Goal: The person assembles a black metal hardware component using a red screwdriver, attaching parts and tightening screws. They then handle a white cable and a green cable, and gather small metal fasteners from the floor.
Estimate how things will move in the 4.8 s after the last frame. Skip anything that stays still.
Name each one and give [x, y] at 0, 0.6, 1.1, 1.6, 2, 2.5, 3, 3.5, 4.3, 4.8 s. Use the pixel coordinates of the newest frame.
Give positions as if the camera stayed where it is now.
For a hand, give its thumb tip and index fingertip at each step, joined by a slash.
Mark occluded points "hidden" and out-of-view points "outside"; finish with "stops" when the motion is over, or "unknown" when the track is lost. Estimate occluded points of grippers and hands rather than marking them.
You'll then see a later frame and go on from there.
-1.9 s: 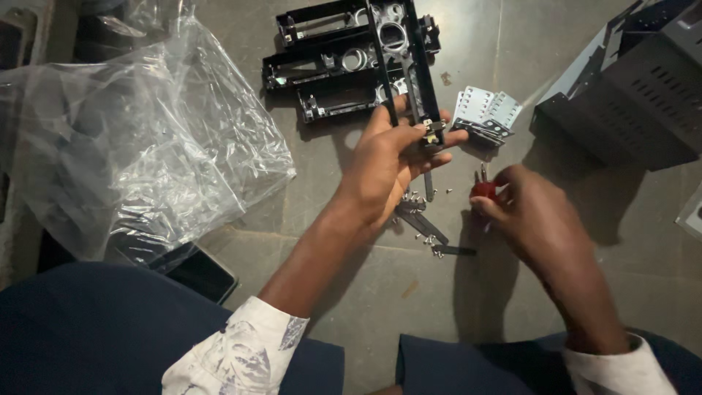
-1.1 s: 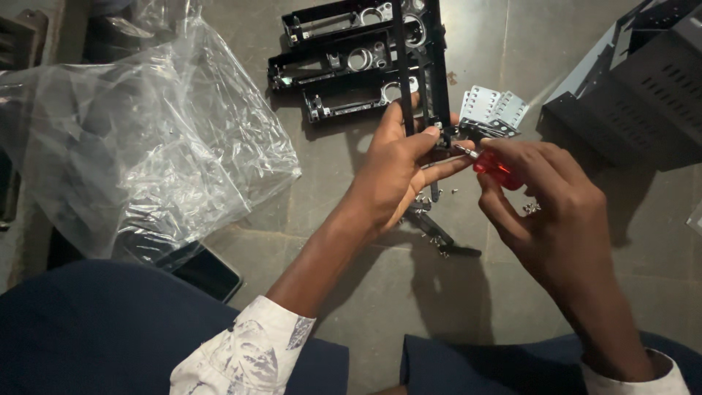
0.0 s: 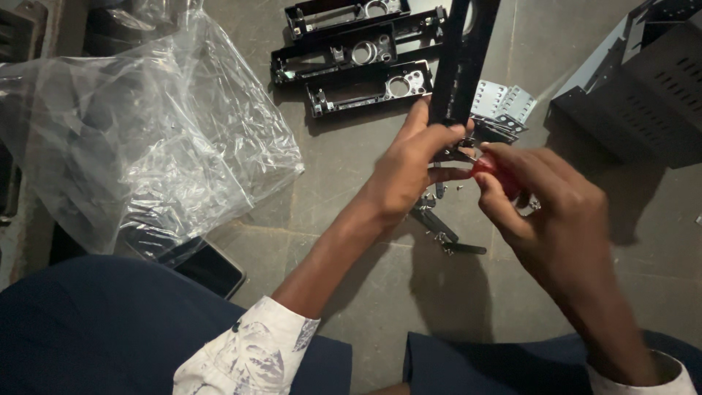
red stubby screwdriver: [493, 171] [484, 179] [487, 186] [472, 190] [475, 188] [469, 181] [469, 180] [480, 185] [455, 182] [466, 178]
black stereo faceplate: [461, 60] [484, 55] [493, 55] [504, 65] [517, 62] [516, 65] [509, 57] [506, 48] [522, 50] [516, 60]
left hand: [452, 125]/[461, 110] [447, 103]/[474, 125] [448, 104]/[475, 120] [454, 109]/[476, 120] [459, 112]/[481, 132] [459, 110]/[477, 122] [452, 106]/[472, 118] [452, 100]/[473, 116] [454, 110]/[468, 120] [459, 108]/[465, 115]
right hand: [480, 181]/[486, 150] [470, 190]/[485, 172] [470, 191]/[486, 187] [475, 178]/[469, 191] [494, 165]/[462, 203] [452, 190]/[474, 187] [443, 187]/[469, 177] [460, 186]/[480, 179] [467, 173]/[453, 201] [462, 173]/[463, 185]

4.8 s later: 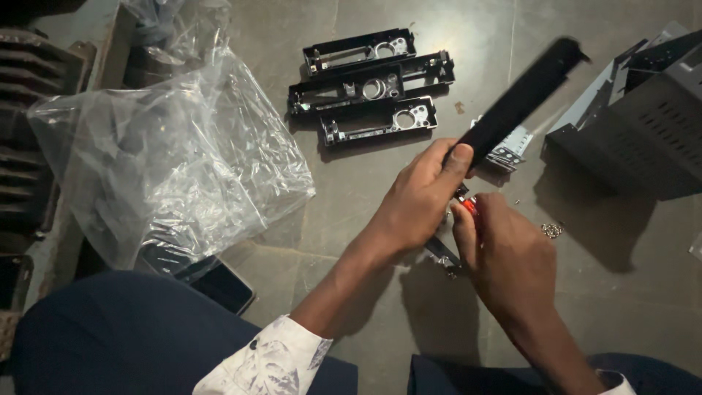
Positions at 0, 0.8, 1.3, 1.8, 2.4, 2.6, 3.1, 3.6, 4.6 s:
red stubby screwdriver: [469, 206] [475, 221] [479, 212] [483, 203] [481, 206] [478, 208] [470, 214] [498, 198] [492, 196]
black stereo faceplate: [513, 108] [535, 117] [533, 114] [531, 111] [537, 109] [540, 111] [530, 105] [397, 74] [387, 97]
small black button piece: hidden hidden hidden hidden hidden hidden hidden [454, 172] [490, 144]
left hand: [464, 146]/[469, 151] [475, 153]/[484, 161] [473, 156]/[474, 159] [479, 152]/[481, 149] [483, 146]/[488, 148] [481, 150]/[486, 154] [478, 144]/[485, 153] [440, 108]/[408, 100] [433, 116]/[436, 118]
right hand: [467, 202]/[467, 213] [487, 192]/[460, 225] [465, 206]/[463, 214] [474, 200]/[483, 203] [467, 204]/[480, 204] [470, 202]/[468, 211] [478, 193]/[469, 225] [487, 204]/[510, 189] [490, 156]/[509, 121]

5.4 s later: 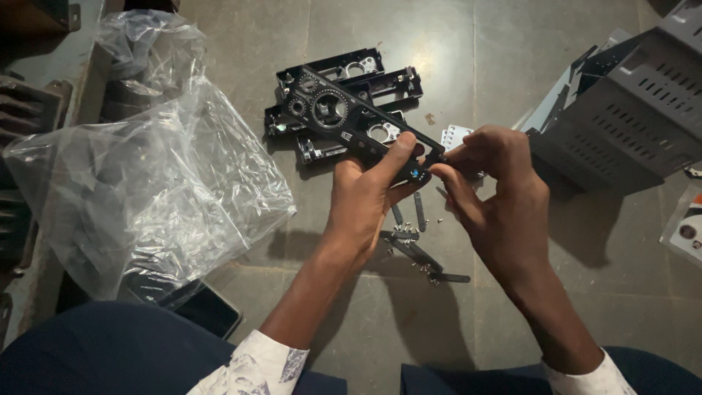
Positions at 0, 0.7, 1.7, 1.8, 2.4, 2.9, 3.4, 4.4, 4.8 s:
black stereo faceplate: [362, 126] [360, 126] [368, 128] [367, 129] [362, 129] [360, 135] [365, 131] [373, 120] [389, 116]
left hand: [403, 140]/[411, 146] [400, 138]/[409, 148] [404, 139]/[412, 148] [404, 139]/[412, 148] [401, 140]/[407, 151] [400, 144]/[407, 163] [402, 145]/[412, 165] [416, 172]/[426, 152] [433, 181]/[426, 158]
right hand: [434, 169]/[471, 141] [438, 174]/[443, 156] [457, 169]/[448, 149] [453, 172]/[445, 152] [435, 179]/[436, 164] [418, 190]/[416, 174] [422, 190]/[422, 173] [430, 186]/[437, 171] [435, 191]/[437, 176]

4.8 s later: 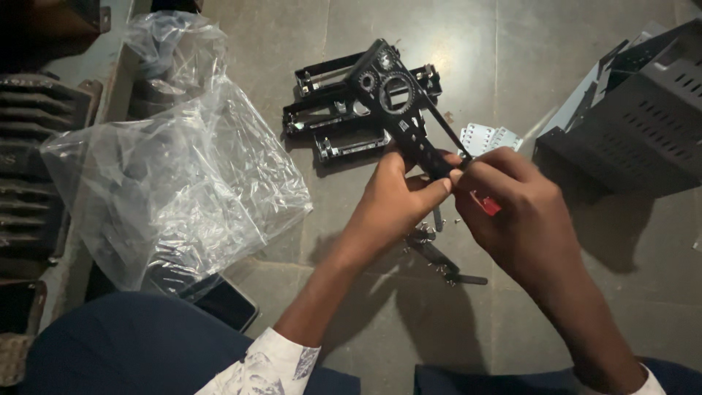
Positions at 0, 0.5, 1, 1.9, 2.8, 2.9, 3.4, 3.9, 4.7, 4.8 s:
black stereo faceplate: [408, 113] [387, 109] [380, 117] [491, 232] outside outside outside outside [603, 331] [618, 262]
left hand: [452, 180]/[445, 157] [436, 162]/[431, 146] [418, 163]/[390, 141] [479, 314]/[467, 255] outside outside outside outside [449, 390]/[427, 322] [381, 268]/[356, 217]
right hand: [454, 190]/[457, 175] [449, 193]/[440, 166] [453, 193]/[453, 163] [481, 278]/[488, 242] outside outside outside outside [561, 368]/[609, 327] [583, 302]/[632, 268]

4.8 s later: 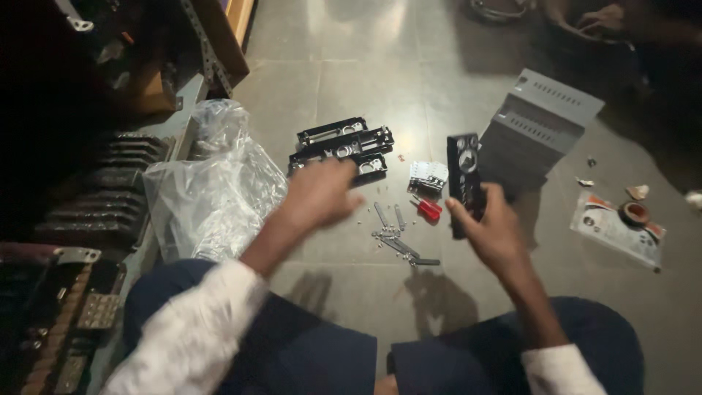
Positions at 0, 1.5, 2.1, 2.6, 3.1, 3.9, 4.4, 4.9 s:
black stereo faceplate: [465, 184] [439, 178] [444, 177] [442, 178] [457, 185] [464, 209] [454, 198] [474, 190]
stack of black faceplates: [343, 149] [349, 148] [345, 148] [347, 152] [346, 149] [348, 159] [341, 161] [391, 181]
left hand: [358, 202]/[344, 180] [359, 184]/[352, 145] [354, 179]/[344, 146] [353, 181]/[345, 146] [357, 179]/[336, 146] [380, 173]/[364, 174] [373, 166]/[364, 167] [376, 181]/[395, 192]
right hand: [451, 201]/[477, 192] [430, 197]/[445, 189] [435, 194]/[452, 186] [433, 196]/[450, 186] [445, 202]/[462, 197] [457, 216]/[454, 220] [445, 208]/[453, 205] [493, 199]/[459, 196]

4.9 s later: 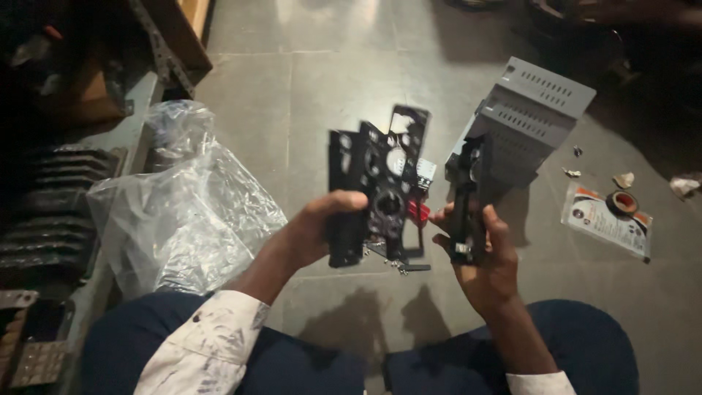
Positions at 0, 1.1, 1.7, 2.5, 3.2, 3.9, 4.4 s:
black stereo faceplate: [469, 200] [438, 218] [435, 236] [468, 210] [473, 205] [477, 210] [466, 221]
stack of black faceplates: [375, 187] [384, 230] [386, 221] [418, 242] [423, 242] [421, 236] [407, 238]
left hand: [358, 198]/[380, 207] [400, 242]/[394, 220] [396, 237]/[404, 217] [417, 261]/[400, 229] [410, 272]/[406, 229] [427, 268]/[406, 223] [417, 269]/[393, 223]
right hand: [492, 211]/[452, 206] [417, 234]/[417, 218] [454, 218]/[433, 217] [450, 220]/[430, 217] [454, 213]/[428, 216] [461, 214]/[432, 217] [469, 211]/[431, 222]

